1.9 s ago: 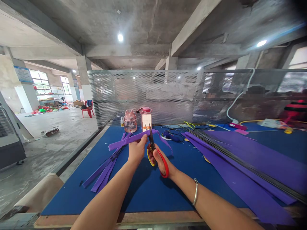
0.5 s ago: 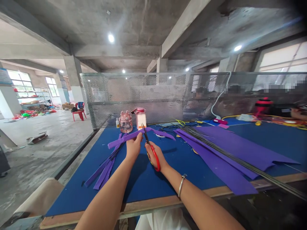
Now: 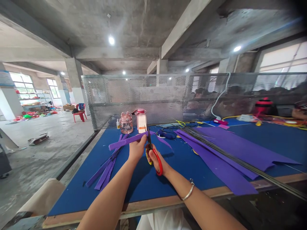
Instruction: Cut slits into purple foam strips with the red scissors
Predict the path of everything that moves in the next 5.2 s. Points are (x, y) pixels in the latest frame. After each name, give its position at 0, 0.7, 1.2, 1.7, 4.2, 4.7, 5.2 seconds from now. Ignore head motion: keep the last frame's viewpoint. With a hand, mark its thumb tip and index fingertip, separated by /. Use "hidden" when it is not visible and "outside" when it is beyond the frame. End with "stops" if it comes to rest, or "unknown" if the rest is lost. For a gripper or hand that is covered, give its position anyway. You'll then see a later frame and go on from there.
right hand: (150, 151)/(144, 148) (149, 147)/(147, 151) (148, 146)/(147, 151) (150, 149)/(145, 150) (147, 145)/(144, 150) (145, 145)/(144, 149) (148, 147)/(143, 149)

